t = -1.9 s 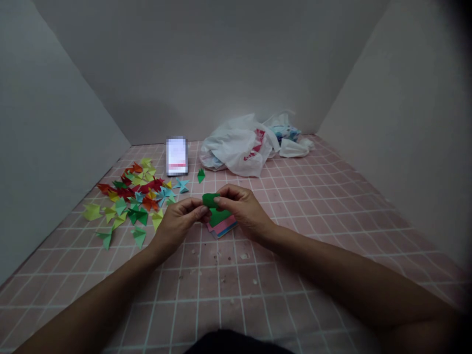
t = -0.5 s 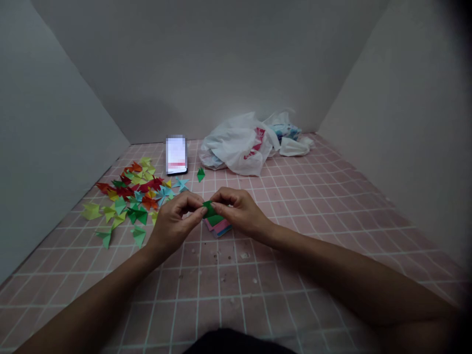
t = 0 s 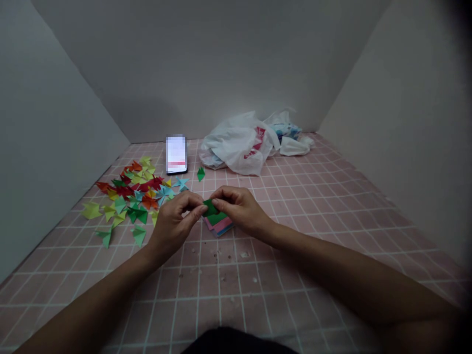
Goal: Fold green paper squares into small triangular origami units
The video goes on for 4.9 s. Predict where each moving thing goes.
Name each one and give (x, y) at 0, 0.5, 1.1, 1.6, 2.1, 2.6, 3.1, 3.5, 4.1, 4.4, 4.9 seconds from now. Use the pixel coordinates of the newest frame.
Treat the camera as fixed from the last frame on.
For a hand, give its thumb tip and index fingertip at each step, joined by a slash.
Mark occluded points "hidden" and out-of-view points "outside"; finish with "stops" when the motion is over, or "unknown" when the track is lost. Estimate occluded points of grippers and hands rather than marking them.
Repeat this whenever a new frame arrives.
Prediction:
folded green origami paper: (209, 206) (209, 208) (212, 202) (207, 198) (205, 200) (207, 198) (203, 201) (206, 196) (206, 200) stops
left hand: (205, 207)/(203, 212) (206, 208)/(201, 216) (203, 199)/(206, 203) (203, 203)/(206, 204) (199, 202)/(201, 206) (202, 204)/(204, 204) (204, 204)/(205, 208) (200, 198)/(200, 194) (202, 203)/(201, 195) (202, 202)/(201, 197) (205, 207)/(201, 200)
right hand: (211, 203)/(210, 208) (211, 205)/(209, 210) (214, 194)/(220, 201) (212, 197)/(218, 200) (210, 199)/(214, 201) (211, 198)/(217, 200) (209, 205)/(214, 208) (214, 201)/(219, 202) (212, 203)/(218, 206) stops

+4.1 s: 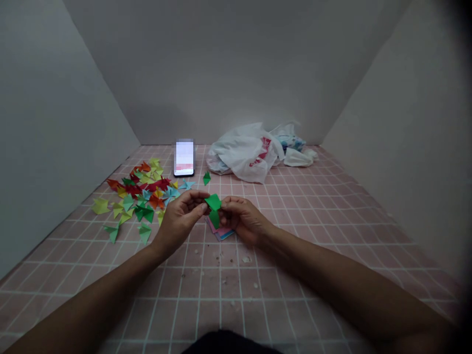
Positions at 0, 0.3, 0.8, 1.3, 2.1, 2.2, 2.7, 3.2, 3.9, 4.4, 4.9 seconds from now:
left hand: (210, 205)/(209, 198) (210, 205)/(208, 199) (211, 209)/(208, 203) (211, 205)/(209, 201) (211, 207)/(208, 204) (211, 206)/(208, 204) (213, 207)/(210, 200) (213, 209)/(208, 206) (207, 206)/(207, 208) (207, 204)/(209, 205) (204, 203)/(203, 208)

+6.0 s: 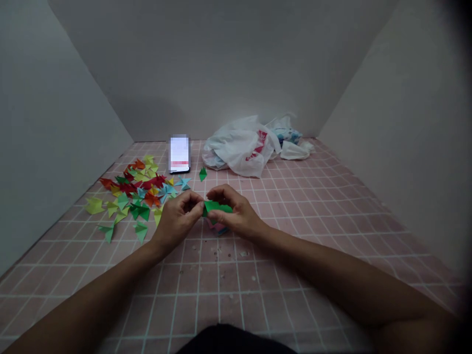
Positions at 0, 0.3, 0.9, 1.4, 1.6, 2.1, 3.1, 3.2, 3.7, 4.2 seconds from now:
folded green origami paper: (210, 206) (207, 206) (213, 205) (213, 205) (210, 205) (212, 204) (205, 195) (206, 196) stops
left hand: (204, 203)/(202, 207) (204, 202)/(201, 208) (209, 203)/(207, 202) (207, 202)/(205, 204) (206, 204)/(205, 207) (207, 206)/(208, 208) (207, 201)/(208, 201) (208, 202)/(208, 202) (209, 203)/(206, 199) (208, 204)/(200, 192)
right hand: (205, 213)/(209, 200) (210, 209)/(211, 211) (220, 196)/(220, 203) (217, 196)/(217, 197) (212, 204)/(215, 205) (213, 205)/(216, 208) (215, 201)/(217, 197) (214, 199)/(220, 194) (214, 202)/(216, 206) (214, 203)/(215, 207)

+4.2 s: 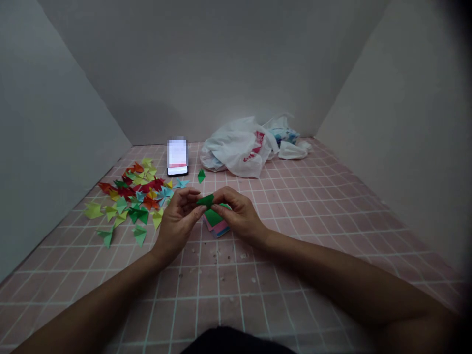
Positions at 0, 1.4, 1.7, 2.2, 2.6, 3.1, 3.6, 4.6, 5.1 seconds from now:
left hand: (206, 207)/(198, 195) (203, 207)/(202, 208) (202, 206)/(201, 206) (202, 207)/(201, 208) (203, 208)/(203, 208) (202, 208)/(202, 209) (204, 209)/(204, 209) (204, 208)/(200, 197) (212, 208)/(203, 205)

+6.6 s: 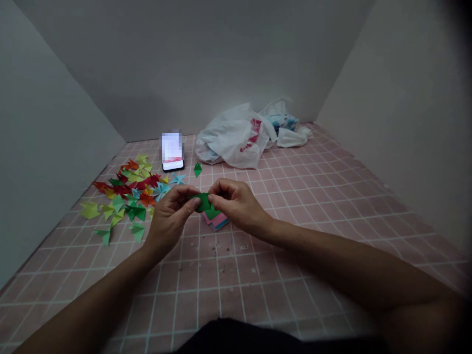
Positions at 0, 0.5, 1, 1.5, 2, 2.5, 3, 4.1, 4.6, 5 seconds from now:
folded green origami paper: (204, 202) (203, 206) (203, 207) (203, 203) (206, 200) (205, 199) (206, 204) (203, 191) stops
left hand: (202, 199)/(199, 194) (204, 202)/(200, 201) (204, 202)/(200, 202) (204, 202)/(196, 184) (205, 202)/(199, 185) (202, 197)/(200, 191) (207, 202)/(203, 214) (200, 199)/(198, 199) stops

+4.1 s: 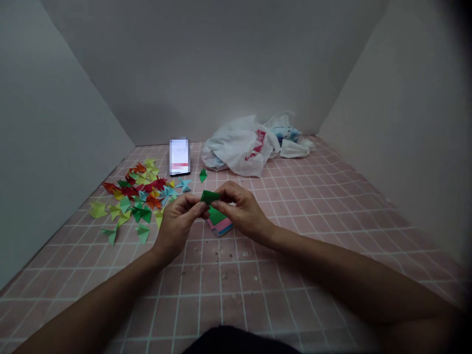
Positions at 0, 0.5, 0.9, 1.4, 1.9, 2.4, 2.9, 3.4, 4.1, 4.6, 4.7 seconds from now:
folded green origami paper: (210, 197) (211, 201) (211, 200) (209, 203) (208, 206) (209, 200) stops
left hand: (207, 204)/(205, 204) (208, 205)/(202, 203) (208, 205)/(203, 202) (204, 206)/(200, 209) (206, 205)/(205, 193) (206, 203)/(201, 205) (206, 204)/(207, 206) (208, 206)/(206, 208) (203, 202)/(200, 206) (206, 205)/(206, 210) (203, 201)/(202, 209)
right hand: (212, 203)/(215, 204) (213, 204)/(219, 209) (213, 204)/(218, 210) (211, 208)/(217, 215) (212, 208)/(218, 214) (214, 202)/(217, 204) (218, 193)/(215, 201) (211, 208)/(215, 213) (215, 194)/(216, 206) (211, 204)/(216, 215) (209, 207)/(216, 216)

